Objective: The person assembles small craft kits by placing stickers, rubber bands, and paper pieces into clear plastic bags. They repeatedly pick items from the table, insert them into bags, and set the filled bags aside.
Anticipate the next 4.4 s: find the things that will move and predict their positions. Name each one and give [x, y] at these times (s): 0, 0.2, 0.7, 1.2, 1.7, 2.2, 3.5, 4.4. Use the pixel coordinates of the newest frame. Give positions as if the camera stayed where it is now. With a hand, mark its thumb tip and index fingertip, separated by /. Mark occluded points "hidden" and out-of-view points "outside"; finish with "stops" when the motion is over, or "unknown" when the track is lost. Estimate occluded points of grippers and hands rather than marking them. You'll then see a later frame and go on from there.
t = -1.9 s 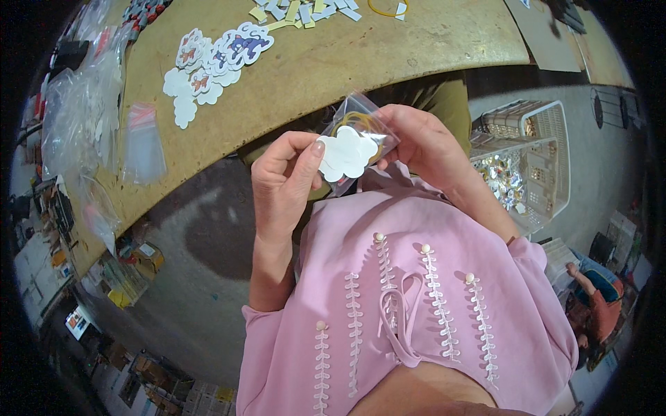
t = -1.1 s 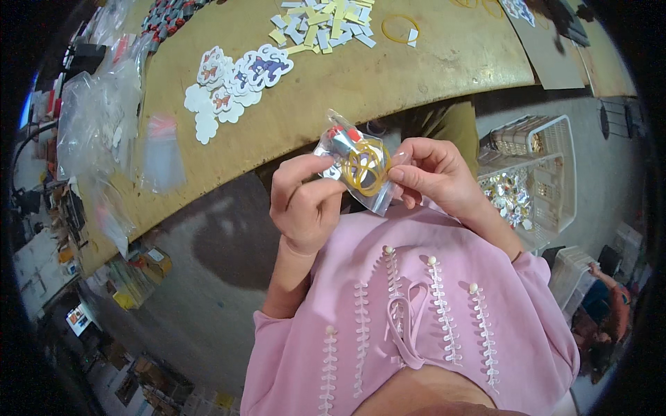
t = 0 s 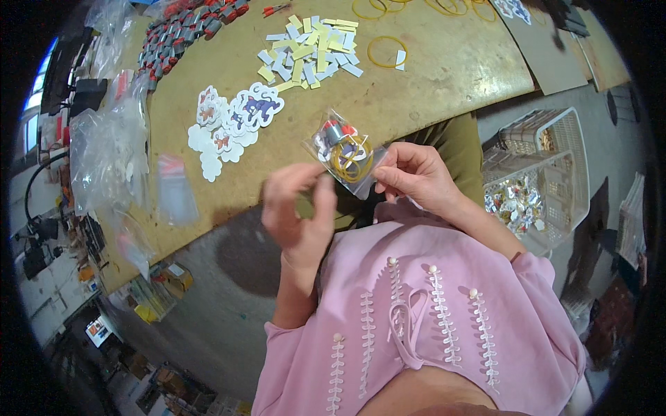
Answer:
clear zip bag with kit parts: [346, 154] [347, 156] [340, 158] [333, 167] [385, 225] [386, 191] [375, 173] [368, 183]
small paper strip: hidden hidden hidden hidden hidden [316, 90] [365, 178] hidden
left hand: [327, 182]/[311, 165] [374, 198]/[359, 177] [342, 194]/[339, 187] [333, 189]/[329, 179] [323, 147]/[320, 139] [299, 83]/[291, 80] [363, 179]/[358, 173] [350, 186]/[347, 182]
right hand: [374, 172]/[378, 179] [370, 177]/[374, 184] [351, 190]/[361, 196] [368, 216]/[352, 207] [412, 237]/[401, 219] [406, 204]/[403, 193] [388, 202]/[382, 183] [384, 178]/[376, 164]

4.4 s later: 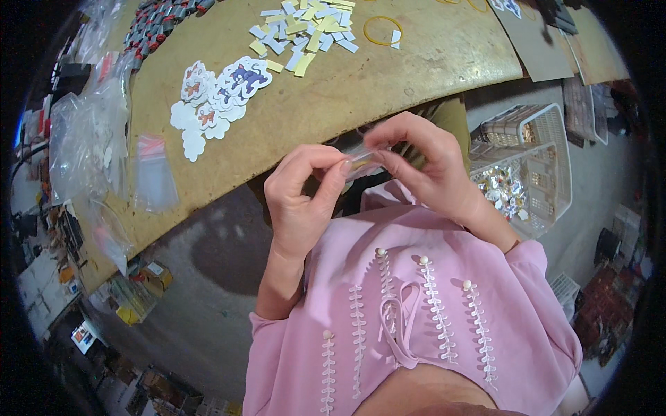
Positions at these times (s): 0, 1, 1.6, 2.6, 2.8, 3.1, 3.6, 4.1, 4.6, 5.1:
clear zip bag with kit parts: [361, 160] [480, 116] hidden hidden hidden hidden hidden hidden hidden hidden
small clear zip bag: hidden hidden [153, 169] [296, 183] [332, 188] [341, 169] [360, 163] [346, 189] [354, 181] [344, 180]
left hand: [342, 164]/[338, 159] [255, 160]/[252, 164] [169, 179]/[164, 174] [309, 181]/[320, 170] [339, 187]/[335, 174] [335, 175]/[333, 170] [356, 192]/[351, 191] [224, 138]/[224, 127] [209, 150]/[192, 136] [186, 148]/[184, 140]
right hand: [378, 154]/[371, 139] [494, 104]/[490, 100] [414, 148]/[406, 141] [343, 192]/[349, 200] [343, 179]/[350, 183] [344, 180]/[351, 184] [382, 159]/[379, 147] [375, 202]/[356, 193] [380, 196]/[367, 187] [373, 197]/[361, 187]

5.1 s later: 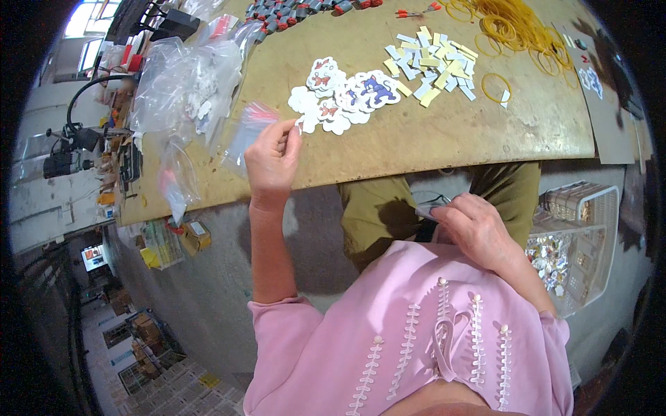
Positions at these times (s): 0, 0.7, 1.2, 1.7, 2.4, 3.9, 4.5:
small clear zip bag: [428, 207] [416, 186] [420, 200] [421, 207] [439, 190] [453, 186] [471, 179]
white die-cut sticker: [307, 123] [420, 204] hidden hidden hidden hidden hidden
purple cartoon sticker: [379, 89] [379, 89] [379, 89] [376, 86] [448, 197] hidden hidden
small grey and red part: hidden hidden hidden hidden hidden [330, 14] [472, 176]
left hand: [293, 130]/[292, 122] [411, 207]/[416, 204] [376, 189]/[383, 182] [371, 103]/[368, 90] [422, 202]/[422, 197] [336, 17]/[329, 8] [458, 175]/[480, 165]
right hand: [447, 230]/[441, 218] [432, 230]/[424, 210] [432, 227]/[432, 214] [436, 227]/[434, 216] [444, 222]/[441, 205] [464, 218]/[461, 206] [472, 201]/[472, 187]

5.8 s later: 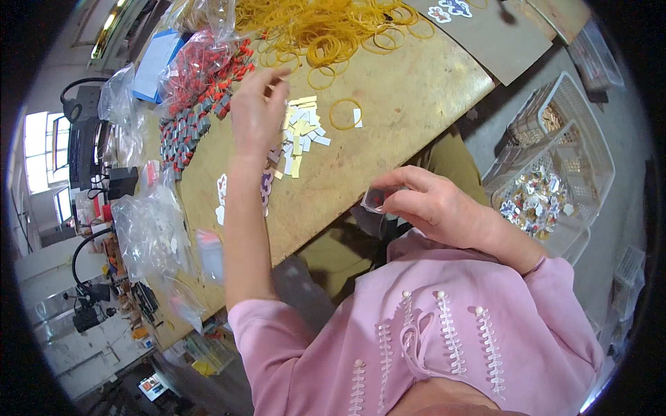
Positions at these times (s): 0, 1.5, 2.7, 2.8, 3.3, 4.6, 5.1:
small clear zip bag: [374, 200] [385, 208] [373, 201] [372, 209] [367, 235] [363, 238] [362, 241]
small bunch of yellow rubber bands: hidden [340, 114] [347, 166] [379, 199] [368, 227] [363, 243] [362, 241]
left hand: [285, 82]/[284, 71] [343, 135]/[333, 120] [332, 173]/[323, 152] [362, 213]/[355, 193] [358, 245]/[361, 234] [352, 239]/[352, 233] [340, 238]/[343, 232]
right hand: [397, 217]/[390, 208] [402, 222]/[401, 214] [393, 218]/[389, 212] [385, 224]/[375, 217] [383, 242]/[368, 236] [372, 241]/[364, 236] [371, 219]/[367, 217]

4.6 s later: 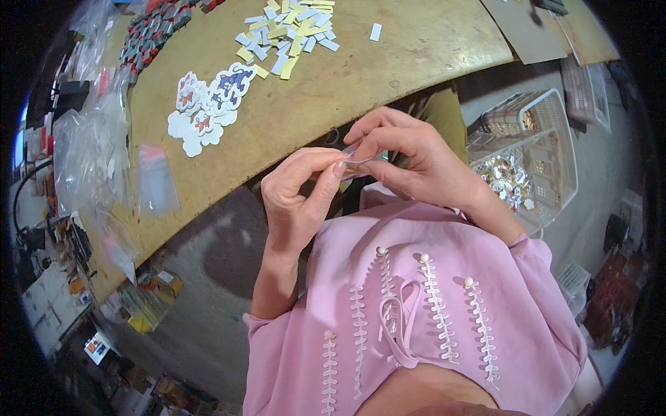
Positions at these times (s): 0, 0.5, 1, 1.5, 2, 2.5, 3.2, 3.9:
small clear zip bag: [354, 164] [351, 168] [344, 167] [363, 154] [366, 159] hidden hidden hidden
small bunch of yellow rubber bands: [352, 171] [351, 167] [356, 159] [360, 151] hidden hidden hidden hidden
small clear zip bag: hidden hidden hidden hidden hidden hidden [156, 171] [154, 191]
left hand: [338, 164]/[340, 157] [322, 161]/[329, 154] [344, 158]/[341, 159] [361, 169]/[352, 143] [339, 165]/[337, 152] [175, 176]/[161, 173] [168, 169]/[157, 173] [137, 201]/[135, 202]
right hand: [365, 169]/[358, 161] [370, 141]/[364, 140] [368, 146]/[362, 145] [375, 114]/[366, 118] [392, 163]/[374, 148] [515, 175]/[518, 170] [439, 112]/[438, 105] [380, 151]/[376, 148]

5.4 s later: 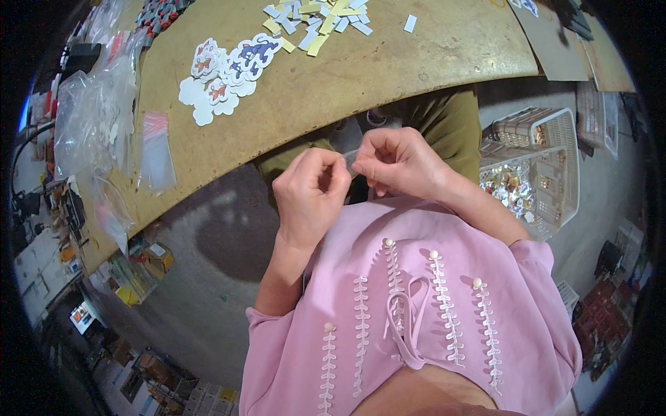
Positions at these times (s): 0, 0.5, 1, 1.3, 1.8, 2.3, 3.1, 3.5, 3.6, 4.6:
small clear zip bag: [350, 156] [348, 153] [355, 178] [369, 164] [363, 159] [361, 159] [339, 146] [343, 166] [336, 175] [342, 168]
purple cartoon sticker: [258, 52] [258, 52] [258, 52] [258, 52] [258, 52] [261, 58] [322, 122] [346, 158] hidden hidden
left hand: [337, 161]/[335, 163] [345, 179]/[339, 178] [301, 107]/[302, 96] [262, 64]/[247, 42] [259, 80]/[246, 71] [258, 70]/[249, 63] [289, 140]/[280, 125] [322, 172]/[329, 158] [325, 178]/[335, 160] [214, 102]/[211, 94]
right hand: [352, 164]/[368, 175] [368, 155]/[361, 141] [381, 194]/[368, 185] [390, 183]/[381, 173] [385, 182]/[370, 171] [384, 179]/[370, 171] [372, 162]/[360, 148] [368, 179]/[348, 169] [360, 188]/[344, 175] [375, 178]/[359, 168]

